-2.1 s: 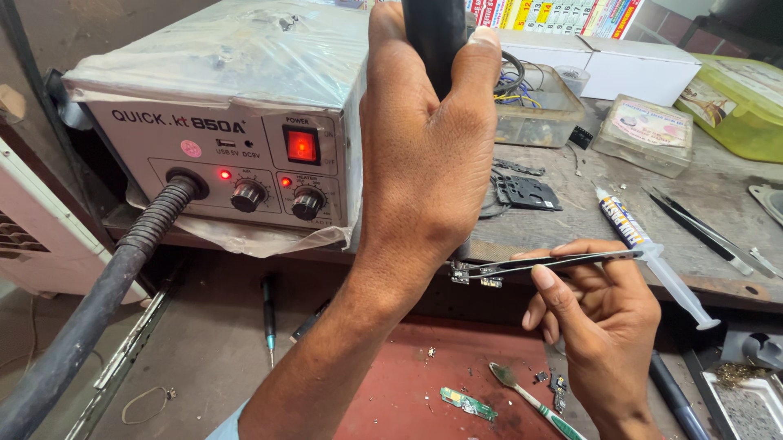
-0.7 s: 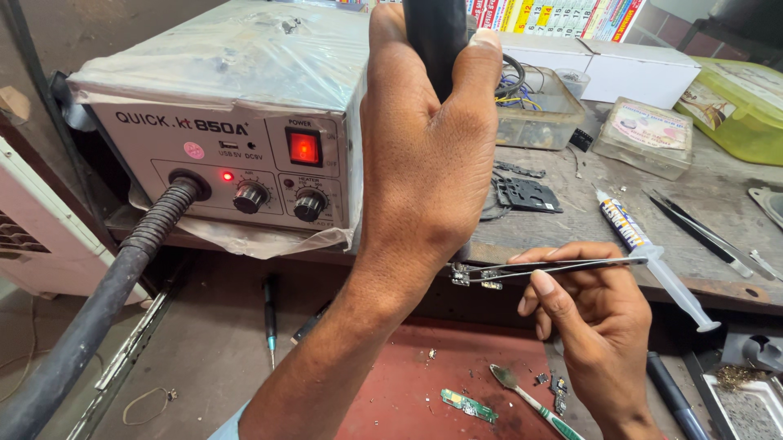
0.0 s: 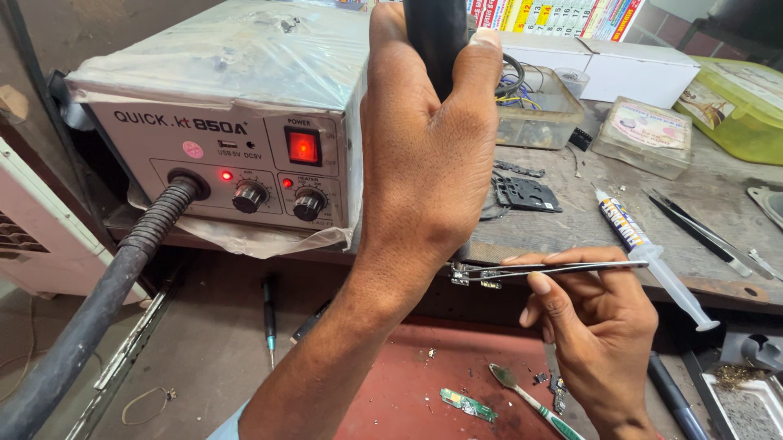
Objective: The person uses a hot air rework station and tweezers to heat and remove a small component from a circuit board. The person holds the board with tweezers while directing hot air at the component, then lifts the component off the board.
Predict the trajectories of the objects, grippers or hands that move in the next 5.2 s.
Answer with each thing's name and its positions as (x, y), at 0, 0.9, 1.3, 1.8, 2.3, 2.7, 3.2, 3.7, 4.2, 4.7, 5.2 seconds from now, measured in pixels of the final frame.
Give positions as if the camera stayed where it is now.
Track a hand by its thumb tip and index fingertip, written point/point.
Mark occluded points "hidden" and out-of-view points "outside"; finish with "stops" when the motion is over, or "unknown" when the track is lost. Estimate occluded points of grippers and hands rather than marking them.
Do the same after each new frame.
black hot air gun handpiece: (437, 50) (441, 51) (448, 52) (452, 53) (454, 55) (451, 53) (458, 55) (452, 53) (448, 51) (444, 51) (440, 51)
left hand: (488, 34)/(468, 45) (492, 42)/(470, 47) (499, 41)/(477, 46) (498, 49)/(483, 53) (498, 55)/(481, 54) (500, 48)/(481, 52) (499, 53)/(480, 55) (498, 46)/(480, 47) (494, 53)/(474, 63) (490, 44)/(467, 48) (488, 44)/(467, 59)

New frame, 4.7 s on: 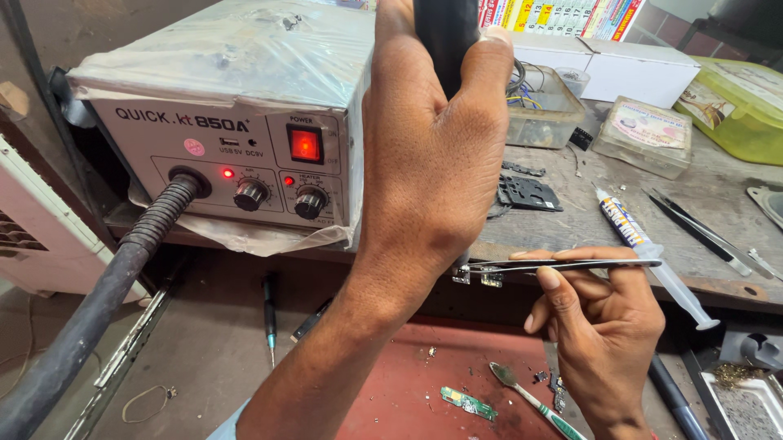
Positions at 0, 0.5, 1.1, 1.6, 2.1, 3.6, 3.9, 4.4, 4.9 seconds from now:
straight metal tweezers: (565, 264) (567, 263) (570, 262) (573, 258) (591, 256) (611, 260) (619, 261) (612, 258) (599, 256)
tiny metal component: (466, 264) (467, 263) (470, 262) (473, 260) (488, 248) (482, 253) stops
left hand: (494, 42)/(471, 46) (491, 42)/(470, 57) (493, 52)/(474, 57) (494, 34)/(470, 56) (489, 39)/(470, 67) (486, 28)/(462, 58) (484, 37)/(463, 56) (494, 40)/(473, 54) (495, 27)/(477, 47)
right hand: (547, 273)/(563, 259) (550, 270)/(565, 260) (553, 269)/(569, 261) (567, 264)/(575, 261) (572, 260)/(594, 252) (590, 262)/(611, 250) (596, 261)/(618, 249) (590, 259)/(607, 249) (580, 262)/(609, 246)

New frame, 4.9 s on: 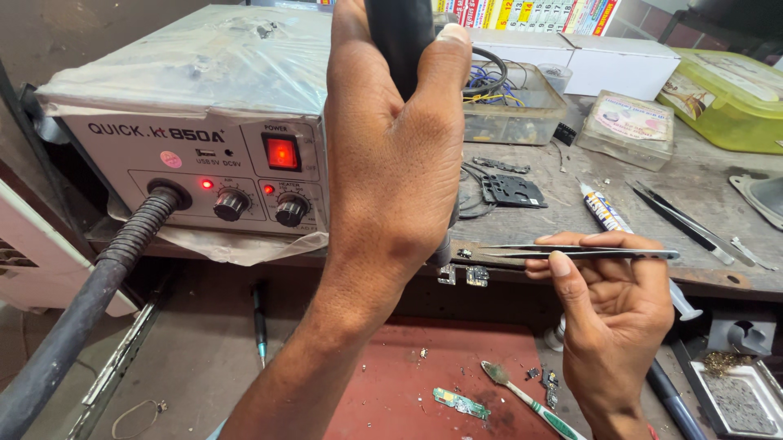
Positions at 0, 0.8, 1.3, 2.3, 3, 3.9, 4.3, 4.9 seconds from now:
black hot air gun handpiece: (401, 46) (400, 44) (392, 40) (410, 48) (412, 50) (412, 47) (415, 50) (466, 45)
straight metal tweezers: (579, 252) (590, 248) (602, 243) (567, 259) (554, 264) (586, 254) (605, 252) (612, 251)
left hand: (453, 29)/(437, 49) (457, 18)/(434, 35) (451, 18)/(435, 38) (461, 37)/(443, 48) (460, 41)/(441, 58) (460, 39)/(445, 57) (466, 43)/(449, 62) (521, 28)/(496, 67)
right hand: (561, 258)/(589, 241) (567, 253)/(591, 230) (583, 255)/(618, 227) (548, 269)/(576, 247) (533, 275)/(559, 252) (564, 265)/(605, 234) (580, 258)/(617, 239) (587, 257)/(626, 241)

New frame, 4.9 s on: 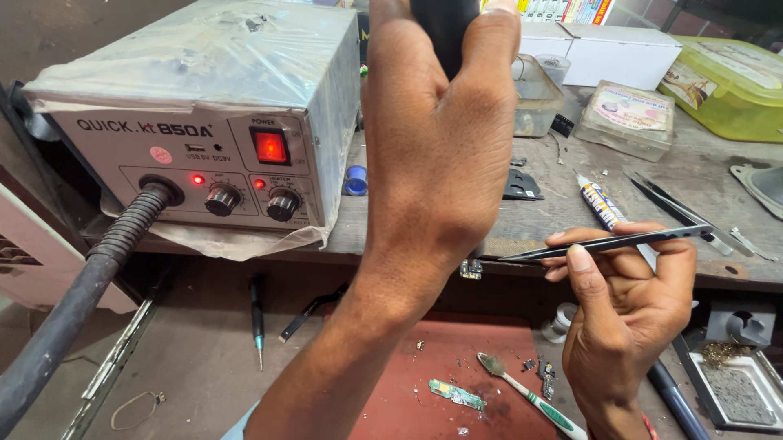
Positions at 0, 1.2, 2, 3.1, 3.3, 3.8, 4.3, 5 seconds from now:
black hot air gun handpiece: (447, 29) (470, 35) (474, 39) (464, 39) stops
straight metal tweezers: (604, 243) (594, 243) (587, 246) (575, 247) (575, 247) (577, 248) (588, 248) (594, 257)
left hand: (502, 11)/(478, 53) (515, 29)/(494, 55) (524, 24)/(501, 52) (514, 32)/(488, 59) (510, 29)/(488, 59) (514, 22)/(493, 47) (515, 21)/(494, 45) (515, 14)/(492, 44)
right hand: (579, 249)/(619, 233) (571, 256)/(609, 224) (562, 259)/(600, 226) (550, 260)/(587, 236) (550, 260)/(587, 236) (550, 260)/(588, 237) (565, 252)/(602, 233) (582, 252)/(596, 243)

